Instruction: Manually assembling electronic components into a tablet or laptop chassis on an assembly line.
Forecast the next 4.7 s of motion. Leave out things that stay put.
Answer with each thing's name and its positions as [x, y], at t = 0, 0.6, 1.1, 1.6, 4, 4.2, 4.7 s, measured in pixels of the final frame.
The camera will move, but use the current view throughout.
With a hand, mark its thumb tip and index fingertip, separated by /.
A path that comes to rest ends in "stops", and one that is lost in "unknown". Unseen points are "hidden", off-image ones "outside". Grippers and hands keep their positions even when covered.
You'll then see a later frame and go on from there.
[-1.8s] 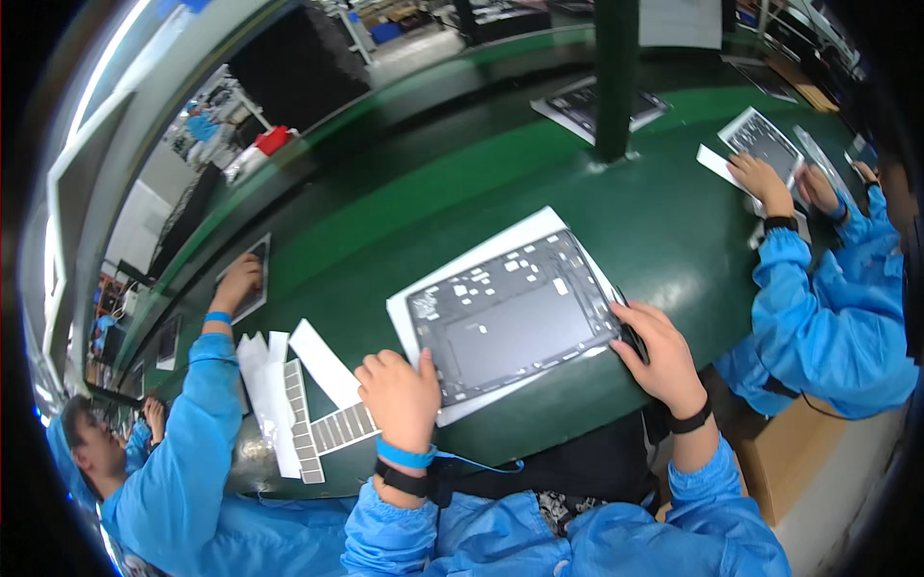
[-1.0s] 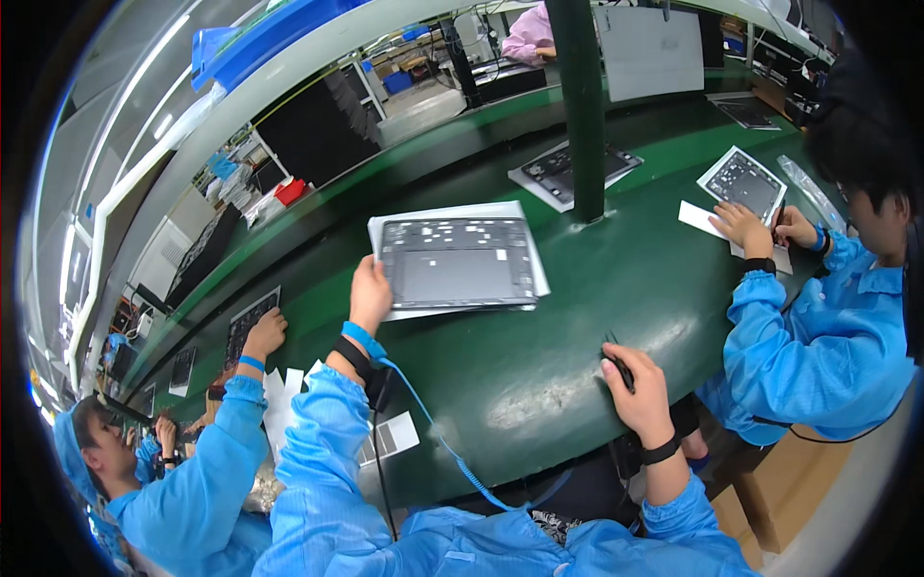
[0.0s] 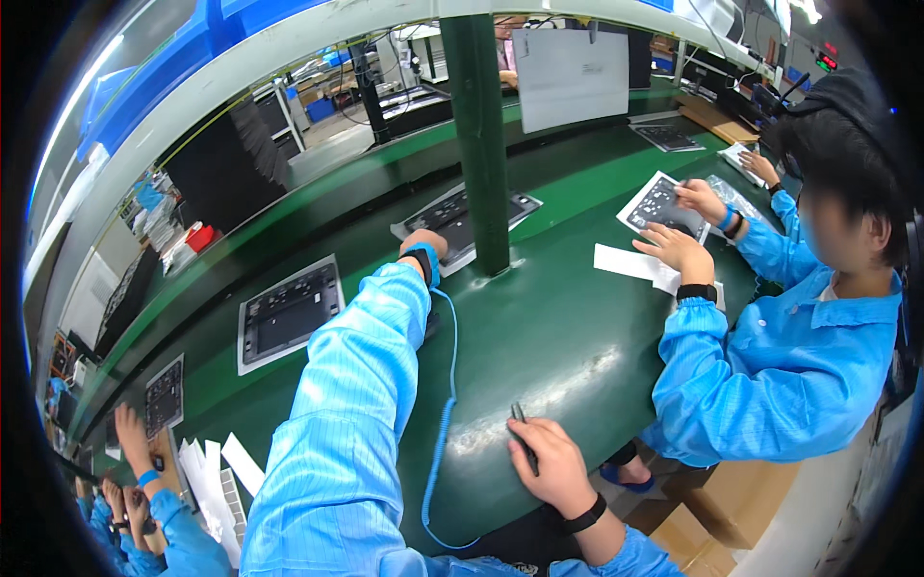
dark tablet chassis on white sheet: [462, 224] [370, 234] [422, 452] [425, 444] stops
black tweezers: [524, 436] [524, 430] [539, 446] [537, 442] [388, 483] [356, 492] [375, 469]
left hand: [439, 245]/[431, 248] [332, 238]/[334, 241] [346, 459]/[340, 446] [354, 534]/[332, 504] [394, 540]/[353, 500] [386, 547]/[350, 508] [380, 545]/[352, 506]
right hand: [516, 442]/[516, 424] [523, 433]/[524, 412] [528, 452]/[529, 417] [528, 443]/[515, 424] [379, 474]/[376, 479] [346, 492]/[350, 493] [361, 466]/[356, 464]

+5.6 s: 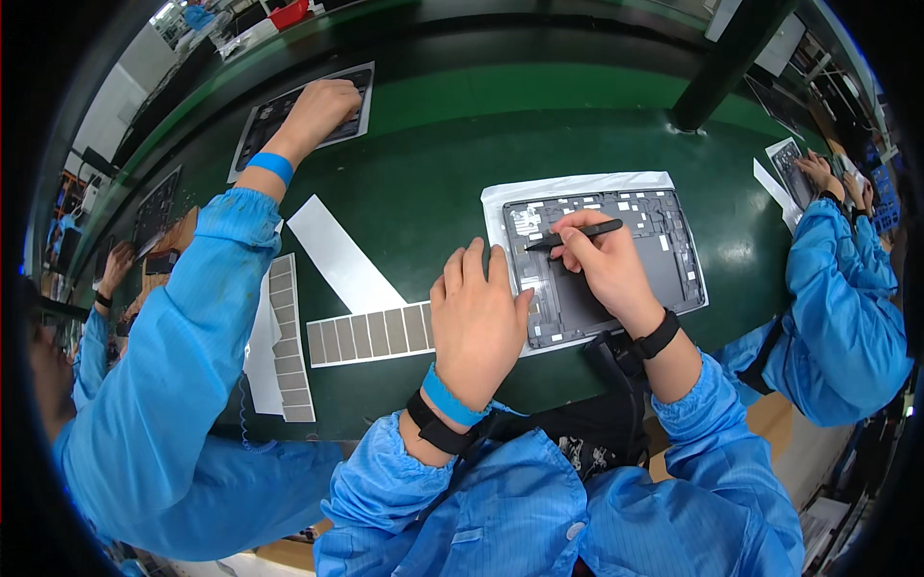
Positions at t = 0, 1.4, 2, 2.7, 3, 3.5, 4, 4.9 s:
dark tablet chassis on white sheet: [602, 263] [602, 263] [602, 263] [602, 263] [604, 258] [597, 238] [462, 88] [381, 86]
black tweezers: [575, 235] [646, 254] [719, 267] [762, 258] [701, 287] [692, 286] [692, 293] [707, 286]
left hand: [522, 294]/[496, 248] [490, 370]/[453, 328] [673, 323]/[670, 273] [685, 317]/[675, 263] [488, 279]/[458, 272] [482, 236]/[474, 226] [378, 77]/[374, 78] [431, 360]/[420, 313]
right hand: [562, 228]/[554, 232] [639, 239]/[623, 230] [712, 263]/[702, 260] [766, 247]/[750, 237] [688, 293]/[697, 267] [683, 291]/[690, 271] [685, 295]/[693, 275] [703, 284]/[700, 264]

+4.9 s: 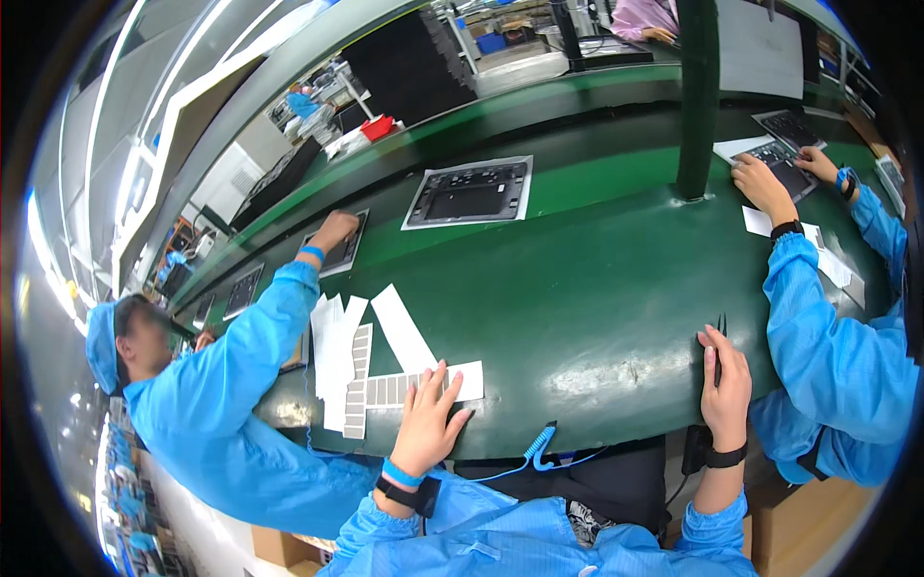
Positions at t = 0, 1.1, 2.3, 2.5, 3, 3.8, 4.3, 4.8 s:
black tweezers: [718, 351] hidden [578, 290] [583, 293] [596, 299] [606, 298] [605, 289] [591, 292]
left hand: [464, 414]/[459, 377] [484, 418]/[475, 381] stops
right hand: [711, 349]/[710, 329] [524, 223]/[532, 197] [559, 296]/[554, 287] [580, 317]/[576, 287] [587, 317]/[578, 287] [590, 298]/[582, 284] [582, 284]/[578, 280] [574, 286]/[572, 289]

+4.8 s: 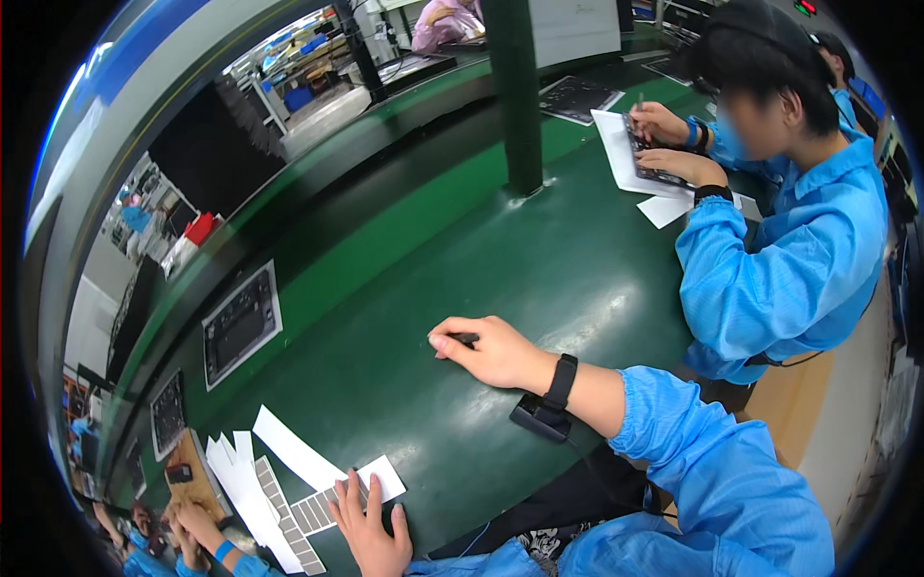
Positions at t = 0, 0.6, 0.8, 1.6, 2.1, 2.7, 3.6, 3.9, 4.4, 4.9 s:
dark tablet chassis on white sheet: hidden hidden hidden hidden hidden [553, 112] [553, 112] [553, 112] [525, 113] [493, 127]
black tweezers: [456, 339] [453, 340] [452, 342] [455, 342] [459, 341] [464, 335] [439, 285] hidden hidden hidden
left hand: [397, 507]/[375, 478] [396, 506]/[378, 482] [391, 503]/[376, 482] [356, 453]/[369, 463] [488, 492]/[484, 492] [499, 493]/[494, 493] [459, 509]/[457, 505] [478, 495]/[473, 490] stops
right hand: [436, 342]/[436, 343] [431, 343]/[432, 341] [432, 344]/[431, 342] [437, 350]/[434, 343] [438, 350]/[435, 341] [445, 343]/[441, 335] [419, 296]/[420, 280] [447, 176]/[457, 156] [466, 152]/[494, 136] [424, 167]/[449, 138]

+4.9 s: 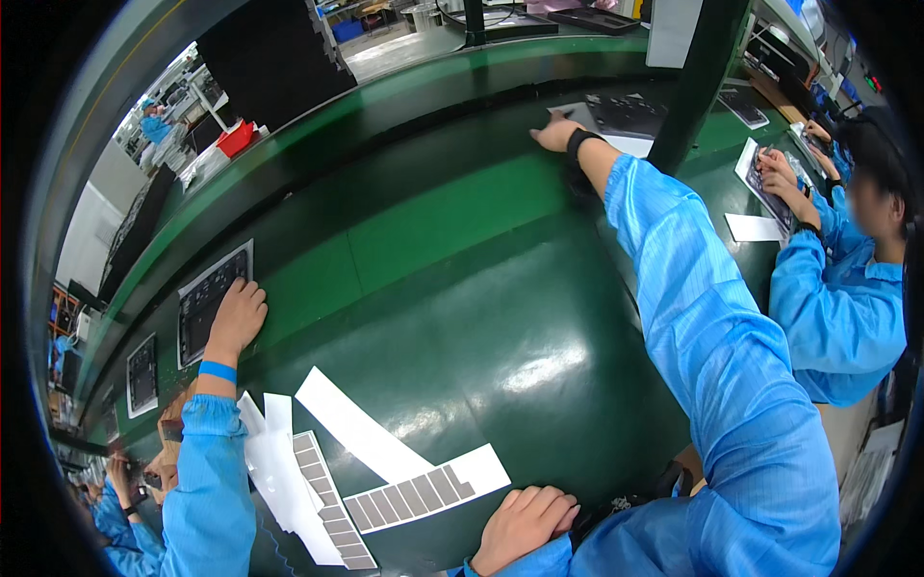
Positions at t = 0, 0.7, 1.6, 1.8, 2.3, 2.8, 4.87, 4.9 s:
dark tablet chassis on white sheet: [624, 118] [544, 148] [503, 161] [502, 160] [551, 335] [587, 395] stops
black tweezers: hidden hidden hidden hidden [691, 275] hidden [586, 439] [586, 439]
left hand: [568, 490]/[565, 484] [510, 499]/[501, 488] [407, 188]/[388, 200] [402, 159]/[412, 181] [426, 392]/[448, 399] [532, 474]/[504, 469] [565, 490]/[531, 462] [572, 488]/[534, 461]
right hand: [530, 132]/[558, 111] [545, 198]/[542, 169] [540, 197]/[531, 167] [560, 166]/[568, 143] [668, 279]/[653, 259] [701, 337]/[701, 318] [558, 443]/[555, 440] [558, 443]/[555, 440]

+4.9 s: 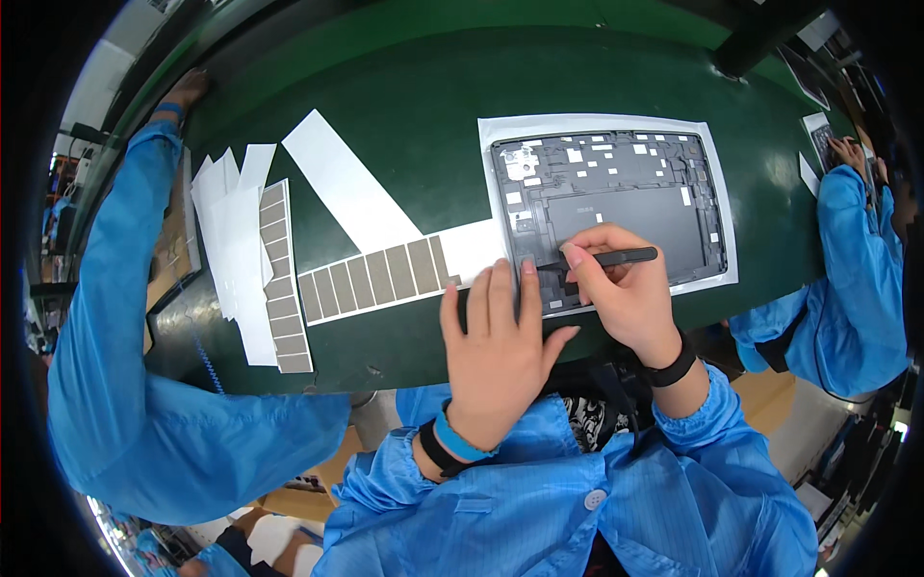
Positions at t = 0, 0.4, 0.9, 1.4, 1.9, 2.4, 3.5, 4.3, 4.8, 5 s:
black tweezers: [601, 260] [549, 257] [586, 217] [578, 180] [577, 188] [577, 191] [574, 184] [512, 226] [573, 190] [730, 205]
left hand: [563, 326]/[531, 269] [531, 345]/[480, 275] [527, 330]/[486, 274] [518, 251]/[488, 203] [521, 250]/[502, 198] [525, 252]/[509, 202] [521, 248]/[508, 188] unknown
right hand: [567, 252]/[562, 250] [519, 253]/[522, 260] [558, 201]/[542, 189] [556, 173]/[541, 166] [555, 179]/[543, 179] [555, 184]/[542, 185] [551, 177]/[541, 180] [487, 228]/[490, 231] [554, 172]/[538, 160] [724, 190]/[709, 178]

